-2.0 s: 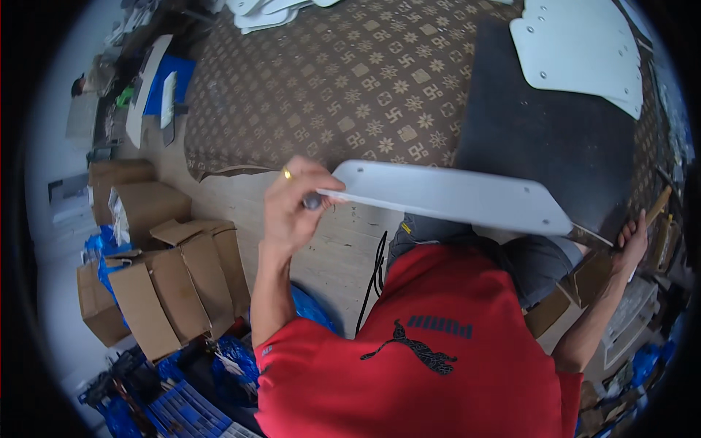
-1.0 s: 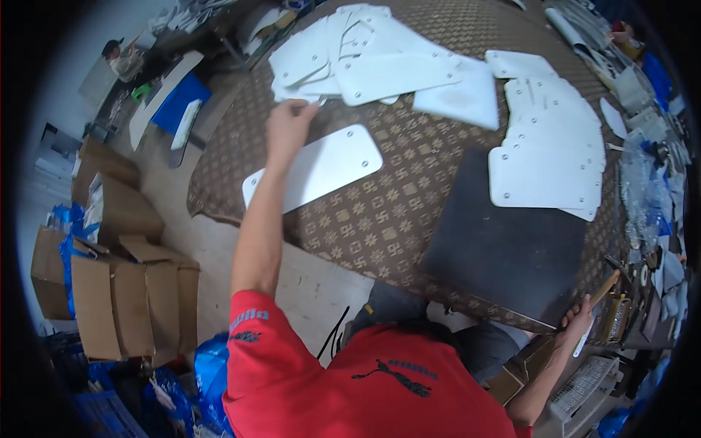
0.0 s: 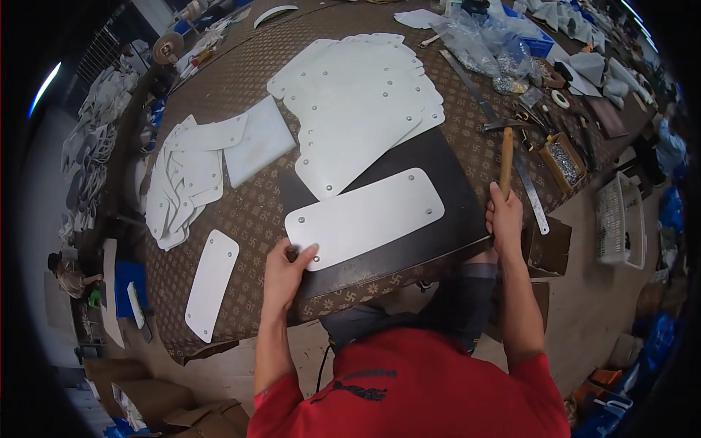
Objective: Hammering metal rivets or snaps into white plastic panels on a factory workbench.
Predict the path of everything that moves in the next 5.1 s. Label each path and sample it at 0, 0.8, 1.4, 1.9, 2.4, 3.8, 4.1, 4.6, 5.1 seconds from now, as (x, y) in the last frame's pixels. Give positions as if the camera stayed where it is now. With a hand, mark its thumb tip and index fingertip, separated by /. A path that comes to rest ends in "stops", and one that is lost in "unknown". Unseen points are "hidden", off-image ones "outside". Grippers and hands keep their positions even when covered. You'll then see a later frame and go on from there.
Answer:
wooden-handled hammer: (507, 157) (426, 164) (408, 204) (393, 168) (385, 221) (527, 169) (644, 175) (512, 194) (493, 149)
metal rivet-setting punch: (291, 253) (293, 205) (301, 202) (307, 239) (326, 239) (417, 167) (434, 192) (421, 188) (360, 184)
left hand: (304, 246)/(300, 245) (297, 208)/(295, 198) (311, 210)/(308, 201) (313, 244)/(313, 234) (326, 248)/(324, 240) (425, 173)/(425, 165) (436, 201)/(438, 194) (434, 191)/(430, 183) (372, 214)/(359, 183)
right hand: (495, 182)/(497, 197) (434, 227)/(439, 245) (422, 226)/(418, 249) (416, 258)/(425, 264) (416, 274)/(424, 274) (524, 237)/(526, 251) (605, 239)/(591, 245) (511, 246)/(513, 260) (492, 182)/(495, 196)

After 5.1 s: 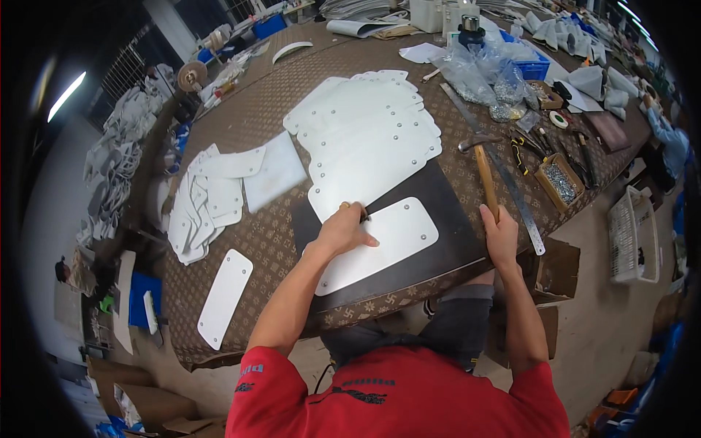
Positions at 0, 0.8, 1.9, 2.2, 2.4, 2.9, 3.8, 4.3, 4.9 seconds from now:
wooden-handled hammer: (485, 175) (492, 181) (518, 181) (520, 182) (523, 183) (523, 177) (452, 177) (420, 183) (371, 193)
metal rivet-setting punch: (363, 214) hidden hidden hidden hidden hidden (295, 234) (309, 233) (306, 261)
white riveted panel: (375, 243) (365, 157) (352, 111) stops
white riveted panel: (230, 164) (230, 164) (233, 164) (231, 166) (233, 165) (309, 205) (361, 249) stops
left hand: (373, 240)/(362, 212) (379, 180)/(380, 158) (261, 188)/(258, 182) (260, 175)/(257, 175) (260, 175)/(257, 173) (368, 198)/(363, 192) (294, 234)/(294, 225) (313, 241)/(312, 233) (309, 266)/(309, 255)
right hand: (485, 207)/(490, 221) (487, 214)/(488, 226) (504, 211)/(500, 220) (506, 210)/(504, 222) (506, 212)/(504, 223) (506, 208)/(505, 217) (452, 226)/(454, 246) (384, 256)/(402, 261) (395, 256)/(407, 273)

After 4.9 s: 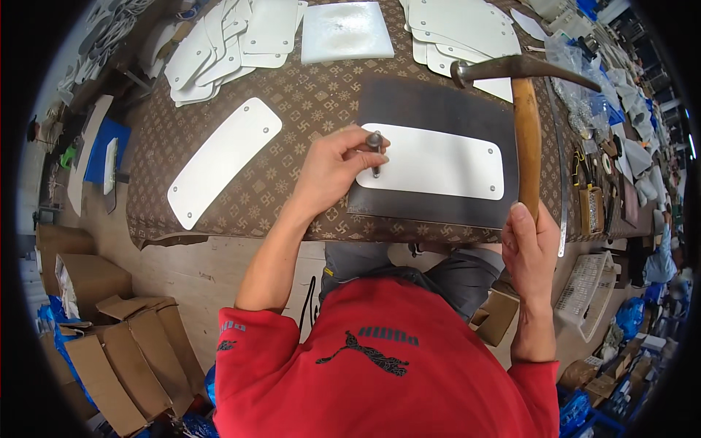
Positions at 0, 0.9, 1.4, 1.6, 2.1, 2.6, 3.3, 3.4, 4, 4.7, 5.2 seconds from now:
wooden-handled hammer: (527, 126) (651, 176) (610, 196) (595, 201) (647, 214) (556, 219) (559, 166) (556, 163) (567, 176) stops
metal rivet-setting punch: (375, 150) (471, 127) (497, 138) (494, 137) (500, 168) (504, 181) (361, 131) (350, 113) hidden hidden hidden
white riveted panel: (222, 161) (222, 161) (222, 161) (222, 161) (222, 161) (222, 161) (222, 161) (222, 161) (222, 161) (175, 163) (177, 167)
white riveted panel: (432, 161) (432, 161) (432, 161) (432, 161) (432, 161) (432, 161) (423, 166) (421, 148) (462, 59) stops
white riveted panel: (269, 25) (269, 25) (269, 25) (269, 25) (269, 25) (269, 25) (269, 25) (269, 25) (269, 25) (269, 25) (278, 13)
left hand: (377, 158)/(382, 144) (473, 136)/(475, 126) (500, 146)/(501, 140) (496, 147)/(498, 140) (502, 175)/(506, 169) (506, 187)/(506, 181) (365, 159)/(359, 126) (368, 135)/(359, 111) (249, 42)/(234, 38) (200, 148)/(188, 132) (266, 44)/(264, 53)
right hand: (521, 201)/(516, 222) (608, 248)/(587, 260) (664, 306)/(656, 295) (578, 243)/(574, 249) (621, 263)/(603, 276) (544, 264)/(536, 278) (543, 193)/(536, 202) (544, 190)/(536, 200) (550, 198)/(542, 209) stops

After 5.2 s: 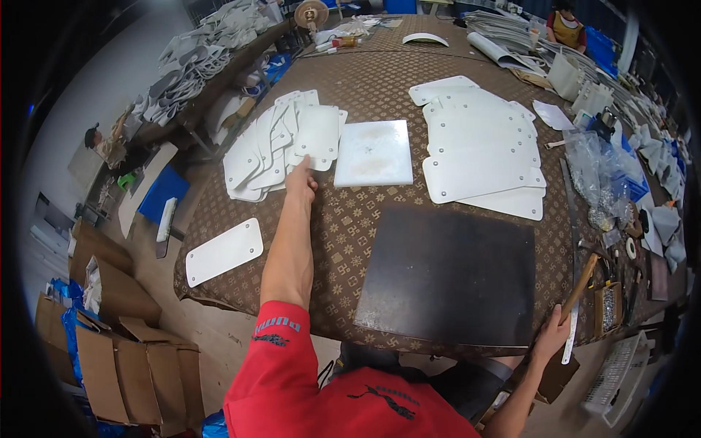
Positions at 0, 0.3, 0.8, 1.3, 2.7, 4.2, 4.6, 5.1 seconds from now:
wooden-handled hammer: (582, 283) (580, 278) (579, 277) (576, 278) (569, 277) (580, 334) (532, 309) (518, 300)
metal rivet-setting punch: hidden hidden hidden (382, 268) (311, 264) (407, 235) (415, 238) (414, 236)
white riveted panel: (317, 131) (318, 128) (291, 159) (457, 295) (458, 285) stops
left hand: (308, 156)/(307, 164) (301, 140)/(295, 144) (237, 202)/(241, 194) (398, 276)/(394, 263) (329, 265)/(329, 259) (414, 243)/(413, 238) (419, 250)/(416, 244) (420, 249)/(418, 241)
right hand: (561, 304)/(554, 316) (559, 304)/(552, 315) (559, 301)/(552, 311) (557, 301)/(551, 311) (550, 304)/(546, 313) (541, 350)/(533, 358) (500, 337)/(498, 344) (488, 335)/(487, 343)

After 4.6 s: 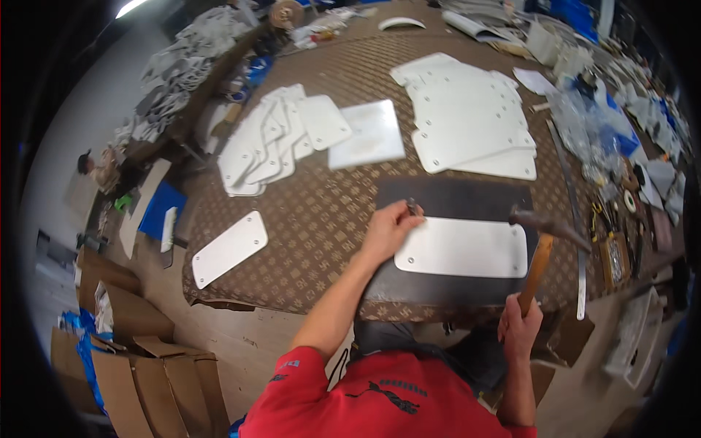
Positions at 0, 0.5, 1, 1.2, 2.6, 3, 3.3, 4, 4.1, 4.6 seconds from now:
wooden-handled hammer: (539, 263) (523, 256) (505, 243) (482, 204) (447, 263) (582, 262) (589, 290) (559, 240) (576, 241) (677, 293)
metal rivet-setting punch: (413, 208) (412, 206) (420, 212) (408, 206) (409, 249) (446, 214) (514, 212) (517, 217) (514, 213) (515, 246)
left hand: (419, 219)/(415, 214) (420, 217)/(417, 211) (423, 220)/(417, 216) (417, 217)/(409, 214) (412, 259)/(412, 253) (459, 221)/(461, 219) (520, 216)/(519, 216) (517, 224)/(513, 219) (516, 225)/(513, 219) (516, 260)/(510, 254)
right hand: (512, 296)/(510, 303) (499, 295)/(499, 303) (493, 285)/(492, 290) (490, 266)/(493, 266) (485, 317)/(492, 324) (553, 315)/(550, 327) (561, 327)/(555, 339) (566, 279)/(566, 289) (567, 293)/(565, 304) (641, 339)/(627, 347)

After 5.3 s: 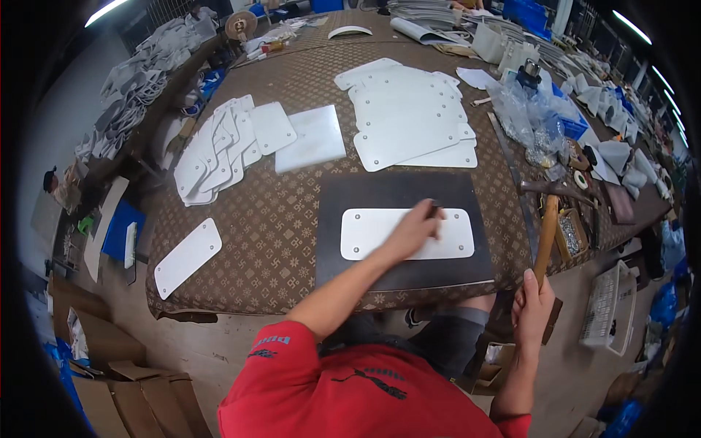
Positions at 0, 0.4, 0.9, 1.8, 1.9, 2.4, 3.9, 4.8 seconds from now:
wooden-handled hammer: (547, 230) (548, 210) (542, 215) (533, 207) (526, 208) (538, 221) (456, 196) (605, 201)
metal rivet-setting punch: (433, 211) (367, 217) (342, 106) (269, 161) (260, 169) (322, 192) (348, 238) (441, 199)
white riveted panel: (403, 233) (412, 236) (411, 143) stops
white riveted panel: (273, 127) (273, 127) (273, 127) (302, 106) (346, 136) (405, 243) stops
left hand: (440, 220)/(441, 219) (367, 232)/(360, 210) (354, 116)/(341, 108) (272, 154)/(267, 152) (274, 173)/(274, 174) (335, 202)/(330, 201) (354, 245)/(355, 239) (446, 208)/(448, 201)
right hand: (528, 269)/(526, 285) (527, 231)/(523, 244) (524, 233)/(520, 245) (513, 235)/(513, 245) (507, 230)/(507, 242) (519, 250)/(519, 265) (449, 259)/(456, 266) (557, 256)/(557, 263)

